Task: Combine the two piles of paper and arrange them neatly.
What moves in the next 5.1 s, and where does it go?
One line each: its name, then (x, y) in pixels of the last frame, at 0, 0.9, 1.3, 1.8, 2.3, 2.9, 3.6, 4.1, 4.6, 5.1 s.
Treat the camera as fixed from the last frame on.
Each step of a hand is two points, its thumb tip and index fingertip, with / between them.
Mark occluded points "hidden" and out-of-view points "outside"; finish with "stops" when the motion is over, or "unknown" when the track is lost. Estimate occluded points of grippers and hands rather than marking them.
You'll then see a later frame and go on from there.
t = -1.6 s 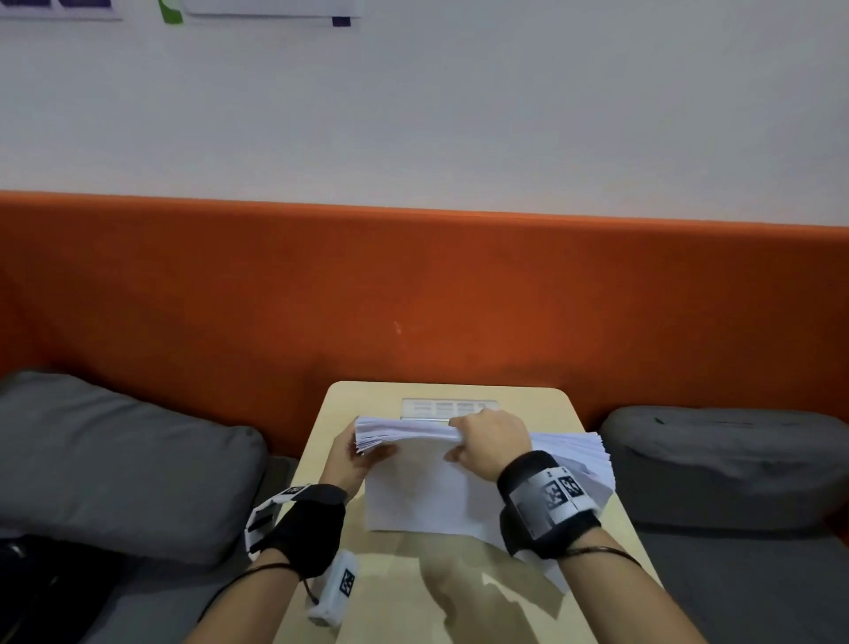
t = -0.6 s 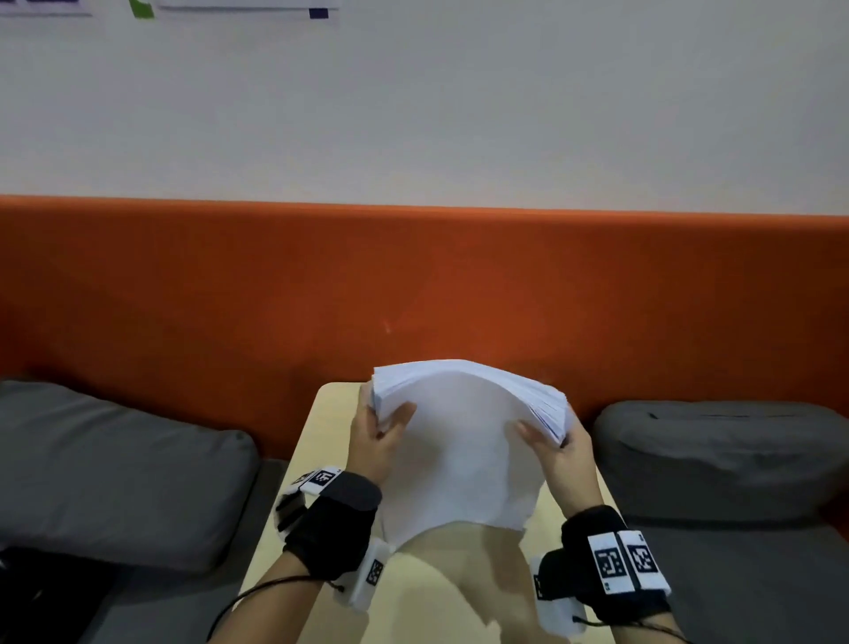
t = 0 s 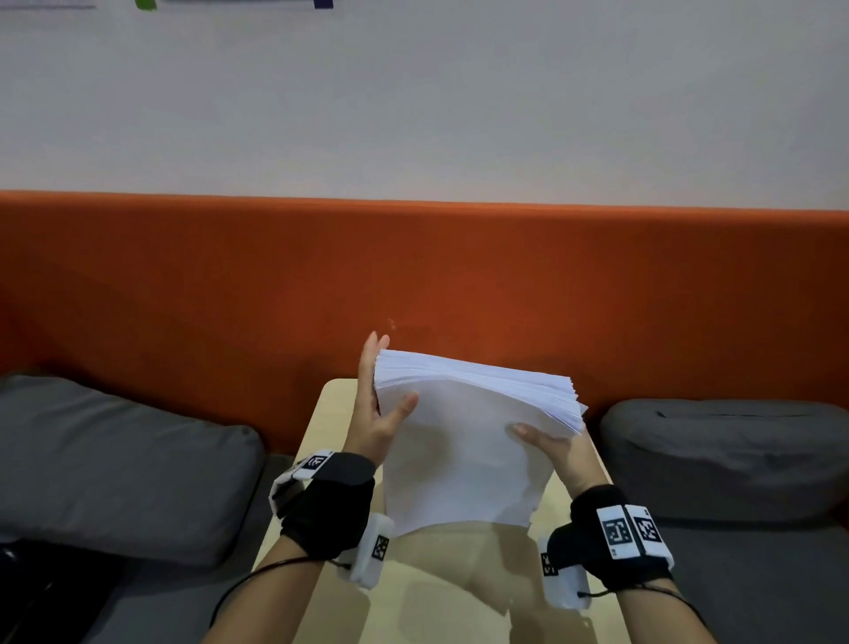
stack of white paper: (468, 444) (467, 441) (468, 435) (471, 436) (468, 432) (476, 443) (477, 445) (476, 478) (489, 420) (488, 445)
left hand: (424, 389)/(381, 335) (373, 372)/(379, 368) (377, 401)/(371, 357) (428, 454)/(384, 375) (433, 434)/(391, 364) (438, 422)/(411, 375) (429, 397)/(415, 355) (441, 422)/(422, 383) (441, 431)/(431, 406) (445, 419)/(416, 395)
right hand: (511, 439)/(517, 404) (522, 422)/(525, 387) (517, 422)/(523, 386) (523, 396)/(527, 383) (520, 386)/(522, 374) (527, 401)/(524, 377) (530, 389)/(541, 350) (514, 451)/(520, 441) (529, 412)/(537, 396) (518, 433)/(537, 410)

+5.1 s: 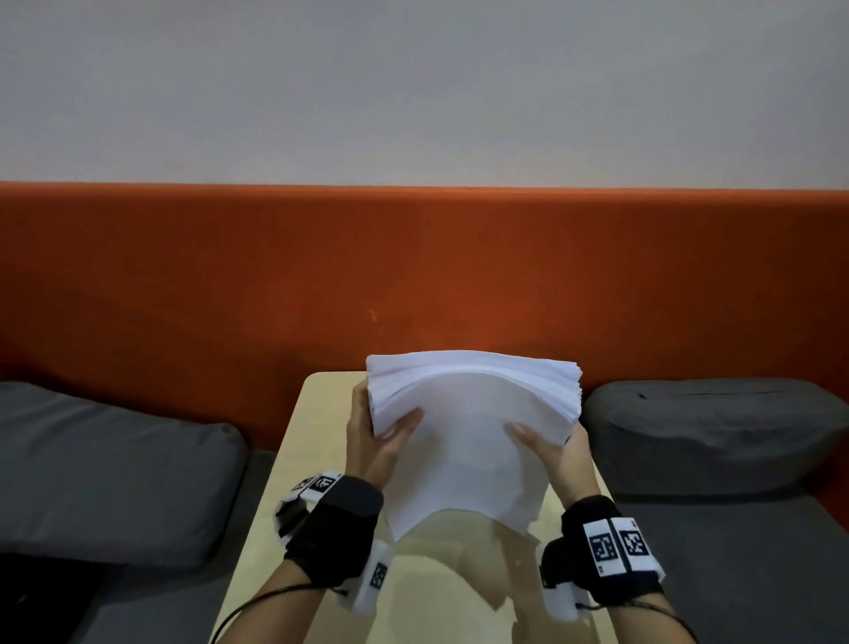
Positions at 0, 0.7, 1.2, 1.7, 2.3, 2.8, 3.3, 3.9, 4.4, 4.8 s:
stack of white paper: (470, 438) (460, 443) (468, 417) (478, 413) (468, 460) (470, 450) (474, 459) (463, 456) (460, 423) (456, 436)
left hand: (426, 414)/(395, 391) (423, 416)/(393, 390) (384, 445)/(372, 428) (371, 402)/(361, 386) (394, 457)/(377, 430) (390, 451)/(376, 417) (392, 438)/(350, 404) (376, 408)/(372, 402) (382, 380)/(362, 380) (391, 428)/(378, 439)
right hand: (499, 425)/(518, 400) (418, 405)/(436, 358) (499, 361)/(528, 346) (557, 405)/(568, 388) (469, 412)/(473, 394) (381, 413)/(382, 423) (358, 423)/(360, 397) (541, 436)/(551, 426) (521, 411)/(531, 405) (506, 441)/(516, 435)

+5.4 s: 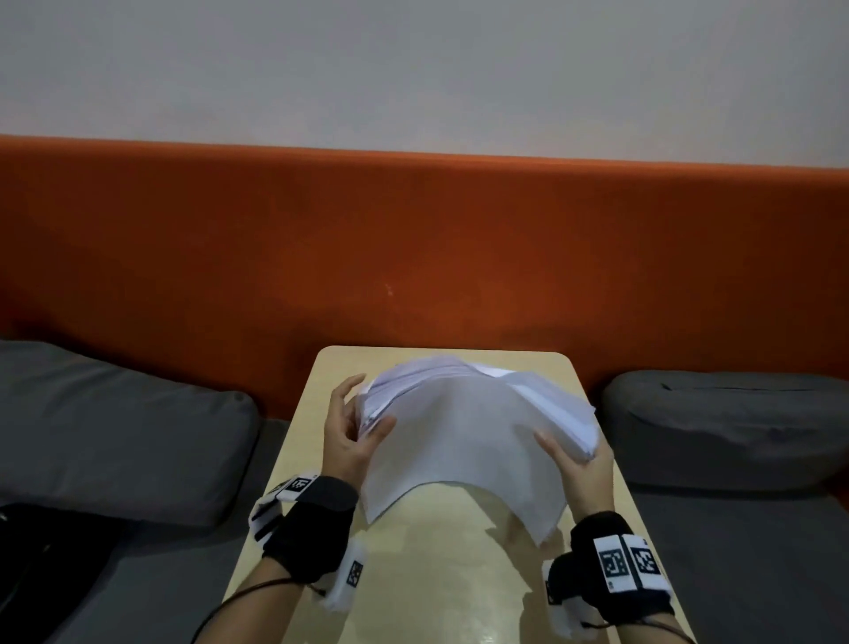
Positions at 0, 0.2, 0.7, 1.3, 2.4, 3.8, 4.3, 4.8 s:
stack of white paper: (472, 432) (473, 433) (464, 477) (442, 473) (476, 427) (475, 429) (474, 428) (478, 373)
left hand: (404, 418)/(370, 378) (399, 419)/(375, 389) (385, 445)/(366, 432) (414, 479)/(384, 480) (440, 408)/(413, 365) (415, 386)/(394, 339) (422, 361)/(403, 337) (411, 329)/(400, 305)
right hand: (530, 431)/(556, 410) (527, 451)/(547, 431) (535, 473)/(541, 471) (477, 532)/(481, 514) (567, 435)/(536, 413) (565, 379)/(542, 380) (552, 421)/(556, 356) (537, 355)/(548, 333)

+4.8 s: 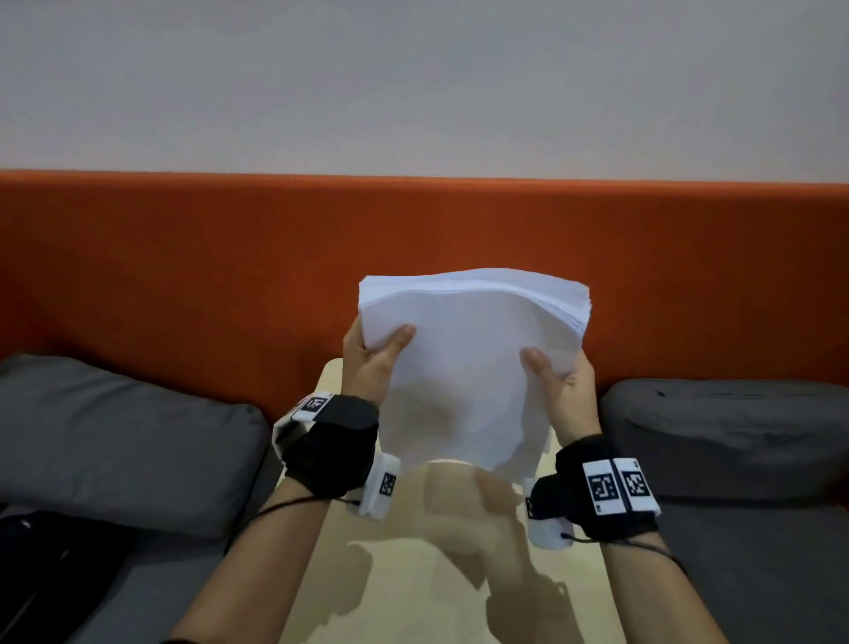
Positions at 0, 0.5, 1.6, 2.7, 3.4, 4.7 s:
stack of white paper: (468, 372) (460, 417) (458, 422) (470, 414) (463, 419) (478, 498)
left hand: (408, 332)/(397, 312) (419, 364)/(397, 338) (427, 407)/(405, 381) (433, 384)/(411, 355) (437, 394)/(419, 370) (402, 477)/(394, 484)
right hand: (522, 355)/(531, 335) (512, 398)/(514, 363) (497, 416)/(503, 400) (518, 412)/(523, 377) (446, 371)/(458, 352) (551, 504)/(571, 509)

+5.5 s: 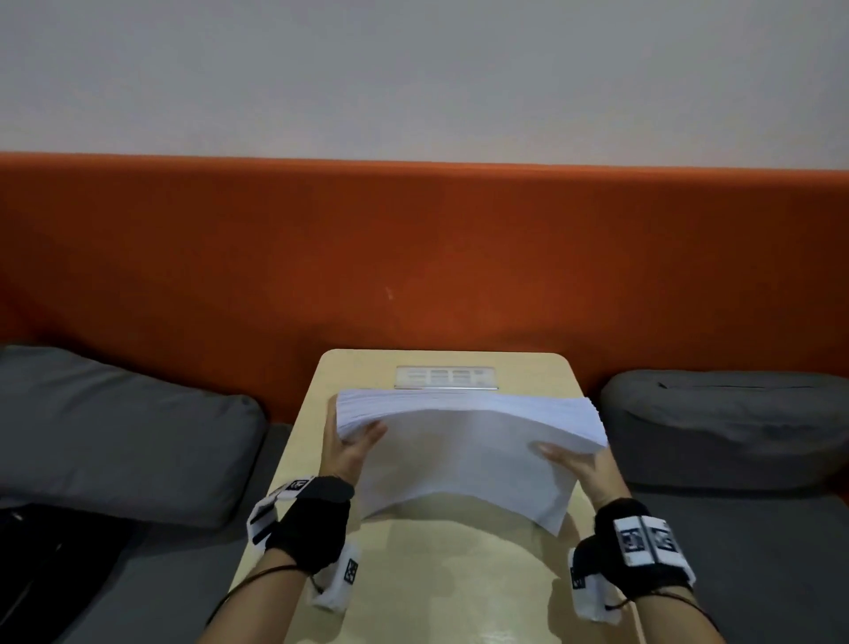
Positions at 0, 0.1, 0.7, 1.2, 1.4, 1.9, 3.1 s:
stack of white paper: (467, 451) (464, 443) (469, 440) (469, 441) (468, 439) (491, 423) (459, 337)
left hand: (386, 427)/(352, 388) (394, 420)/(361, 382) (394, 410)/(373, 388) (390, 398)/(384, 398) (380, 389)/(384, 390) (441, 412)/(431, 341) (402, 383)/(387, 368)
right hand: (534, 451)/(549, 415) (535, 451)/(544, 413) (534, 440)/(551, 414) (537, 440)/(548, 412) (527, 451)/(543, 433) (551, 403)/(524, 395) (485, 397)/(491, 384)

